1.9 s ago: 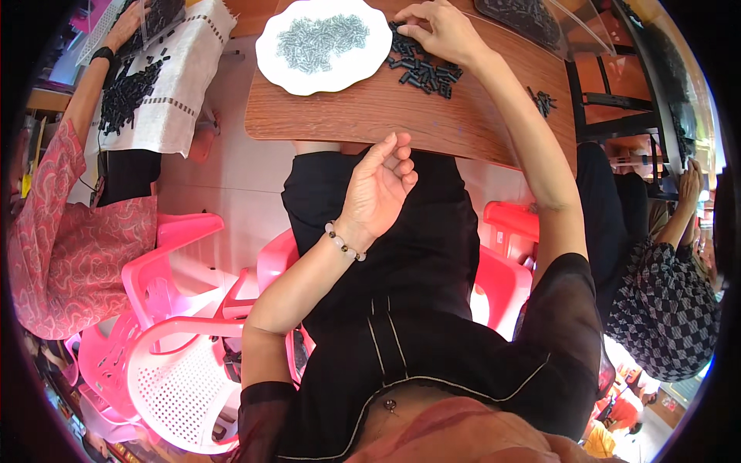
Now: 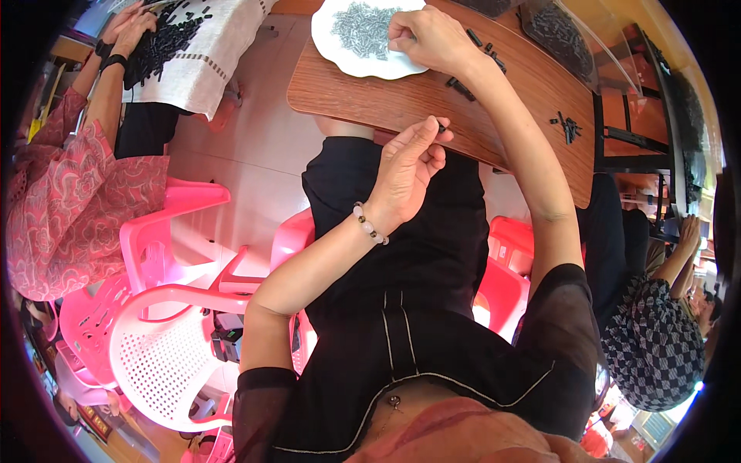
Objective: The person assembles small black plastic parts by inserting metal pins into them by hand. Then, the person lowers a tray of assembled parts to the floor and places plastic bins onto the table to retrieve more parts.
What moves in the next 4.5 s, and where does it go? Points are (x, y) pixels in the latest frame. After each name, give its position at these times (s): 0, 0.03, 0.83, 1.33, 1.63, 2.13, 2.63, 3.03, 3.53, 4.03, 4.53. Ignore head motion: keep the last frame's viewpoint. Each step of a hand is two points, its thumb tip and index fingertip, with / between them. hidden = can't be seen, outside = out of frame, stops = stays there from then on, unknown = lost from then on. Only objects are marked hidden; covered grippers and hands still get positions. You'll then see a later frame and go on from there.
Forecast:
small black plastic housing: (441, 128) (441, 128) (439, 126) (431, 113) (436, 117) (429, 115) (432, 116) (439, 119) stops
small metal pin: hidden hidden (405, 33) (443, 103) (450, 113) (436, 118) hidden hidden hidden hidden hidden
right hand: (396, 42)/(398, 37) (396, 42)/(398, 38) (409, 35)/(412, 34) (448, 87)/(444, 98) (459, 102)/(454, 108) (441, 119)/(446, 113) (456, 106)/(457, 93) (454, 70)/(467, 57) (465, 62)/(471, 57) (481, 49)/(483, 45) (461, 52)/(465, 49)

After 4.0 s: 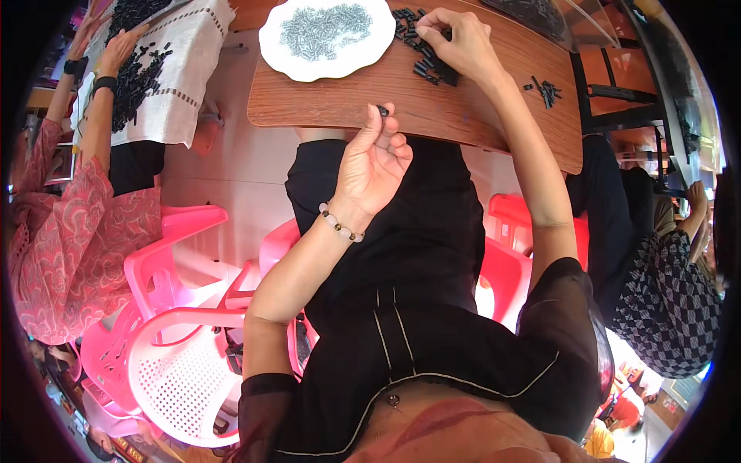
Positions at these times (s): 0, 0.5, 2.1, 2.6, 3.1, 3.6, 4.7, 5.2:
small black plastic housing: (383, 111) (380, 112) (406, 122) (406, 125) (408, 128) (409, 128) (411, 137) (418, 146)
small black plastic insert: hidden hidden (423, 131) (422, 136) (418, 136) (418, 136) (418, 144) (425, 154)
left hand: (366, 109)/(386, 108) (364, 109)/(383, 109) (391, 116)/(411, 120) (390, 120)/(410, 122) (395, 127)/(414, 125) (397, 127)/(415, 126) (403, 138)/(419, 137) (406, 148)/(425, 151)
right hand: (422, 29)/(424, 24) (403, 37)/(407, 33) (431, 134)/(426, 126) (429, 145)/(430, 136) (427, 144)/(430, 139) (423, 148)/(427, 141) (421, 154)/(429, 141) (425, 166)/(411, 136)

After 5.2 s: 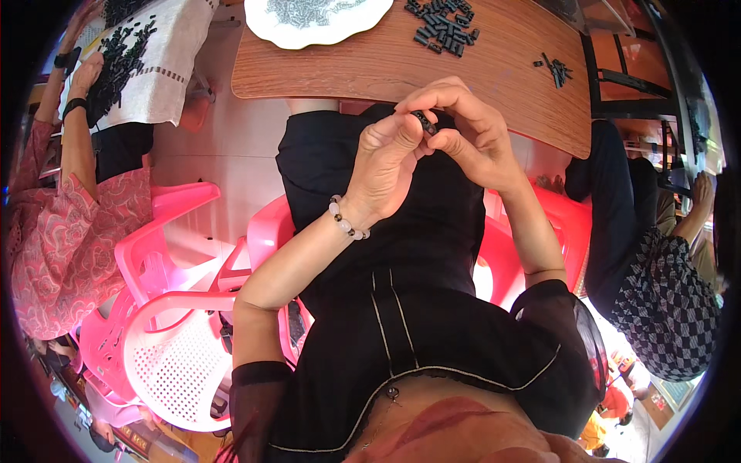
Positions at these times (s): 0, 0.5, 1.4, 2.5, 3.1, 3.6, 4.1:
small black plastic housing: (421, 119) (427, 124) (430, 111) (429, 97) hidden hidden hidden
small black plastic insert: (430, 128) (434, 133) (436, 122) (435, 101) hidden hidden hidden
left hand: (407, 121)/(429, 125) (415, 129)/(436, 127) (414, 114)/(435, 116) (409, 97)/(428, 99) (412, 99)/(434, 98) (395, 89)/(415, 86) (399, 92)/(417, 90)
right hand: (430, 143)/(413, 107) (427, 141)/(417, 114) (438, 132)/(424, 96) (436, 107)/(444, 92) outside outside outside

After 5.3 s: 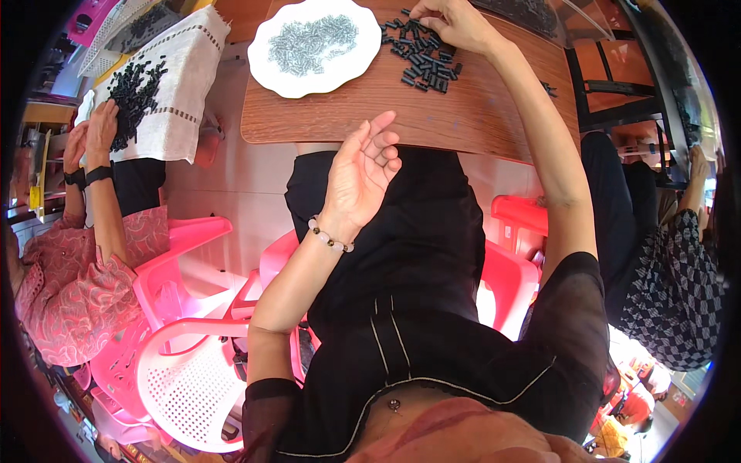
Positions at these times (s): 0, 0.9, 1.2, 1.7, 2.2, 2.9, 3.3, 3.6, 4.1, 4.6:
small black plastic housing: hidden (400, 3) (377, 106) (382, 136) (371, 143) (367, 144) (371, 143) (365, 143) (343, 134) (361, 142)
left hand: (362, 123)/(388, 117) (356, 129)/(383, 122) (351, 124)/(383, 122) (370, 141)/(387, 134) (358, 145)/(373, 133) (352, 143)/(370, 139) (355, 142)/(372, 139) (350, 142)/(368, 139) (329, 135)/(346, 126) (347, 143)/(364, 137)
right hand: (428, 19)/(421, 14) (409, 5)/(409, 2) (390, 103)/(382, 95) (394, 135)/(390, 125) (320, 52)/(317, 42) (316, 59)/(321, 52) (320, 52)/(321, 48) (307, 45)/(313, 41) (304, 42)/(308, 38) (315, 66)/(307, 65)

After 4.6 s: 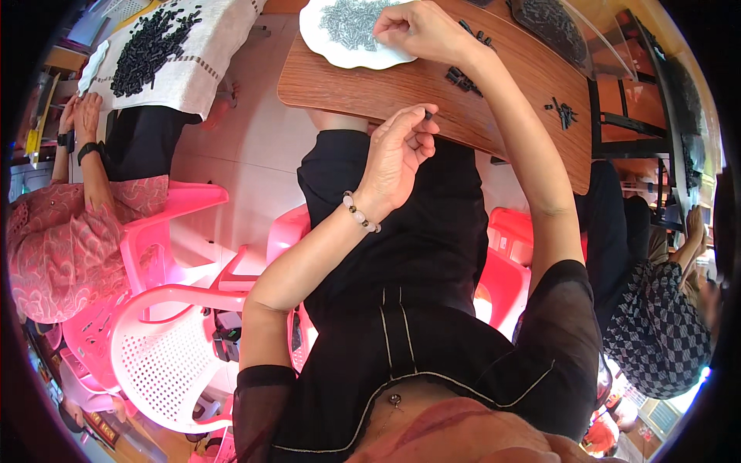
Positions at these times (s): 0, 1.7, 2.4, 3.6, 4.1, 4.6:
small black plastic housing: (428, 115) (433, 107) (427, 123) (412, 125) (429, 125) (423, 123)
small metal pin: (376, 38) (446, 104) (437, 122) hidden hidden hidden
left hand: (415, 111)/(430, 110) (428, 106)/(442, 97) (420, 112)/(429, 84) (395, 116)/(423, 129) (415, 117)/(426, 126) (409, 117)/(423, 123)
right hand: (397, 32)/(387, 29) (459, 104)/(463, 100) (452, 120)/(456, 111) (422, 132)/(427, 120) (438, 132)/(445, 121) (439, 114)/(443, 108)

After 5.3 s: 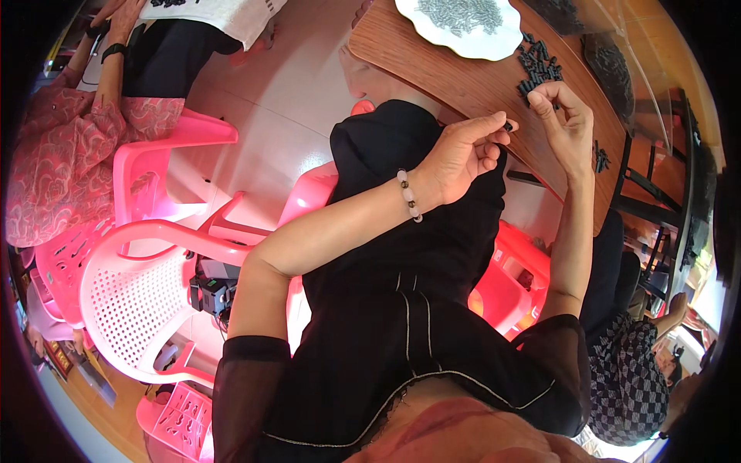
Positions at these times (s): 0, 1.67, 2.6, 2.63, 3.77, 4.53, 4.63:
small black plastic housing: (507, 126) (511, 120) (529, 120) (529, 121) (527, 120) (525, 128) (526, 130)
left hand: (499, 114)/(511, 127) (503, 110)/(512, 119) (522, 109)/(530, 121) (523, 109)/(530, 121) (522, 108)/(528, 121) (520, 117)/(528, 129) (520, 118)/(528, 131)
right hand: (530, 95)/(534, 98) (579, 58)/(574, 67) (573, 63)/(570, 58) (572, 62)/(568, 56) (569, 53)/(567, 45) (560, 74)/(555, 64) (562, 73)/(555, 62)

